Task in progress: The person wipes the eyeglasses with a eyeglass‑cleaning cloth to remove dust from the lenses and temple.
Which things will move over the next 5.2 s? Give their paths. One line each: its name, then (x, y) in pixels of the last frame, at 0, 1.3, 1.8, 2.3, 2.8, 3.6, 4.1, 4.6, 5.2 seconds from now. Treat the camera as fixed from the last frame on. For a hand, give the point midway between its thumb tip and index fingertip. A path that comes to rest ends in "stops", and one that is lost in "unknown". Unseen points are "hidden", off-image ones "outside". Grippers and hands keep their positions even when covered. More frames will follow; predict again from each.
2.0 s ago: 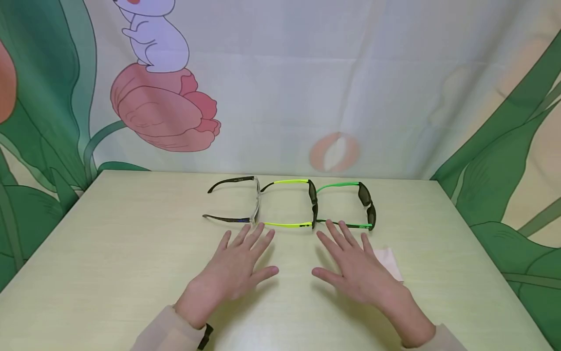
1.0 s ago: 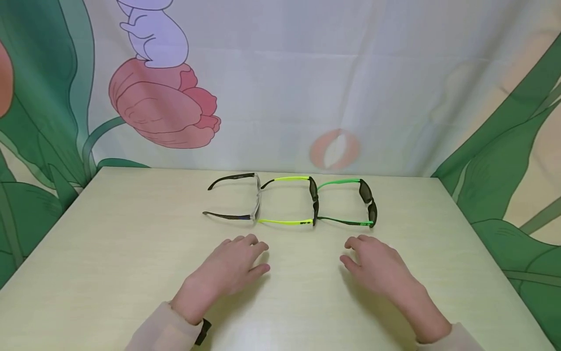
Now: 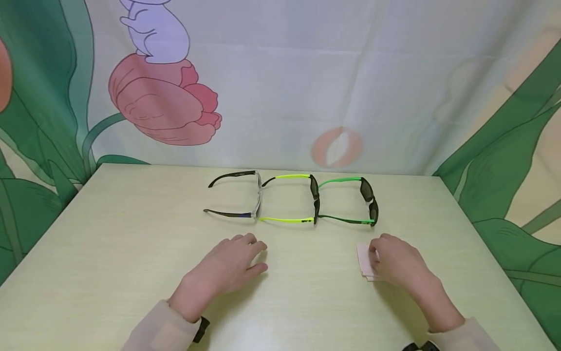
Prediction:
white-framed sunglasses with black temples: (259, 194) (259, 194) (259, 194) (259, 194) (259, 194) (260, 194) (262, 190) (268, 185) (292, 186)
pale pink cleaning cloth: (368, 261) (358, 250) (354, 243) (348, 240) (348, 237) (351, 236) (347, 225) (340, 219) (328, 216)
left hand: (261, 249) (255, 224) (246, 211) (247, 214) (247, 212) (249, 211) (251, 207) (256, 205) (273, 209)
right hand: (357, 248) (345, 237) (338, 231) (333, 230) (331, 230) (330, 229) (326, 221) (318, 217) (308, 214)

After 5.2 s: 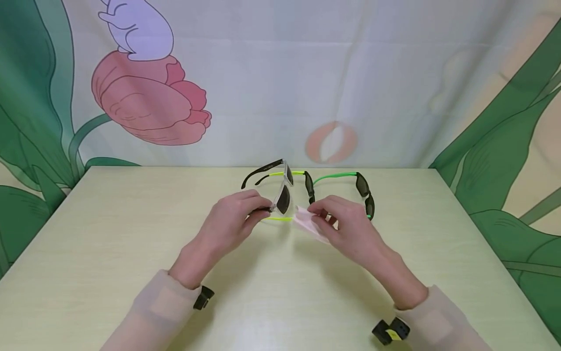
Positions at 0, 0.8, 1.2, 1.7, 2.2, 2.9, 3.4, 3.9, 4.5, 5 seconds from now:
white-framed sunglasses with black temples: (285, 184) (309, 192) (309, 195) (309, 198) (308, 197) (309, 197) (309, 196) (308, 195) (308, 200) (309, 200)
left hand: (266, 208) (281, 217) (284, 222) (284, 223) (284, 223) (288, 226) (287, 226) (287, 225) (288, 230) (288, 230)

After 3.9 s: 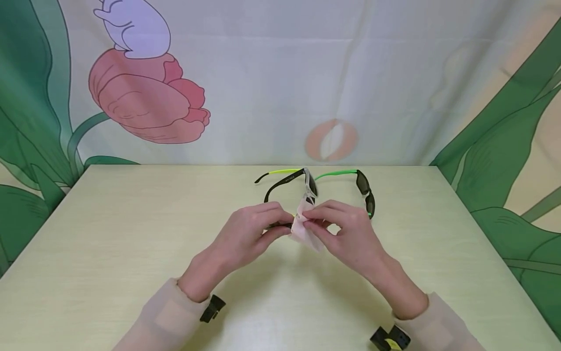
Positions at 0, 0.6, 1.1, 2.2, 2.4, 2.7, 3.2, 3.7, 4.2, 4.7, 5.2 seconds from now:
white-framed sunglasses with black temples: (307, 194) (308, 199) (308, 199) (307, 201) (310, 205) (316, 213) (322, 219) (319, 215) (320, 218) (324, 222) (321, 219)
pale pink cleaning cloth: (304, 225) (314, 220) (313, 222) (324, 218) (327, 214) (328, 216) (337, 213) (329, 220) (332, 218) (338, 214) (333, 221)
left hand: (286, 224) (287, 228) (287, 228) (285, 231) (285, 233) (289, 240) (288, 245) (287, 242) (288, 246) stops
right hand: (296, 217) (302, 207) (302, 211) (313, 204) (317, 200) (314, 200) (322, 197) (316, 207) (318, 202) (324, 198) (319, 205)

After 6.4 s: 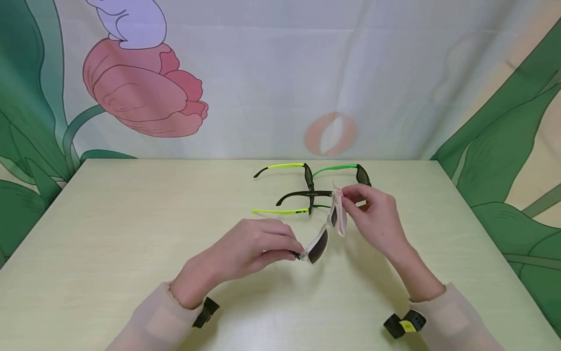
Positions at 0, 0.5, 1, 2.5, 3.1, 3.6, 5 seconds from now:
white-framed sunglasses with black temples: (327, 224) (328, 235) (322, 243) (306, 231) (307, 218) (305, 214) (305, 209)
pale pink cleaning cloth: (340, 210) (344, 205) (334, 212) (333, 224) (336, 220) (335, 219) (335, 215)
left hand: (291, 247) (290, 256) (284, 256) (265, 231) (253, 195) (264, 203) (264, 208)
right hand: (327, 194) (330, 190) (319, 197) (323, 208) (327, 203) (328, 201) (329, 198)

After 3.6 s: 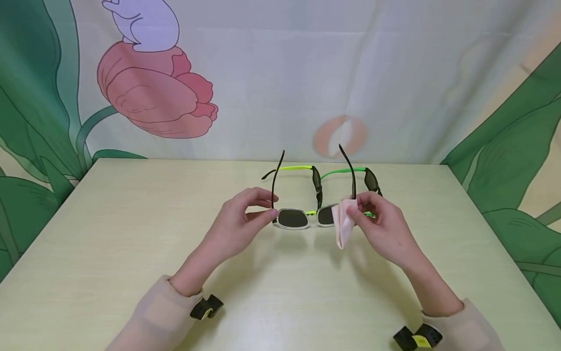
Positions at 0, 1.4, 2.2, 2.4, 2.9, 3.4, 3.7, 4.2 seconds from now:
white-framed sunglasses with black temples: (313, 216) (313, 212) (309, 210) (308, 212) (315, 214) (323, 213) (327, 216) (327, 216)
pale pink cleaning cloth: (344, 222) (344, 218) (345, 225) (340, 229) (316, 231) (304, 233) stops
left hand: (272, 205) (273, 210) (270, 210) (271, 211) (278, 214) (284, 217) (287, 218) (288, 218)
right hand: (336, 205) (337, 202) (336, 205) (329, 209) (303, 216) (292, 220) stops

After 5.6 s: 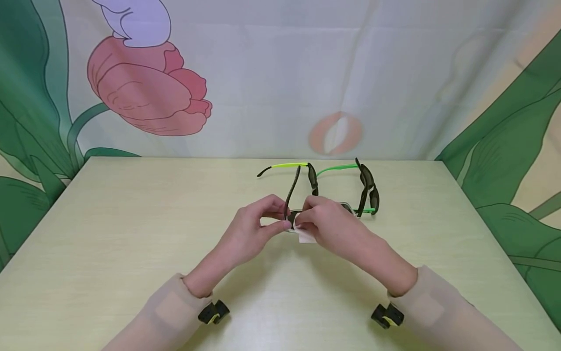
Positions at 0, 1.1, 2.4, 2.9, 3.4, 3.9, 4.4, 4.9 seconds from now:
pale pink cleaning cloth: (305, 232) (304, 234) (305, 228) (321, 217) (321, 218) (324, 217) (320, 218) (324, 218)
right hand: (291, 223) (294, 225) (298, 217) (313, 207) (316, 212) (317, 210) (313, 212) (318, 211)

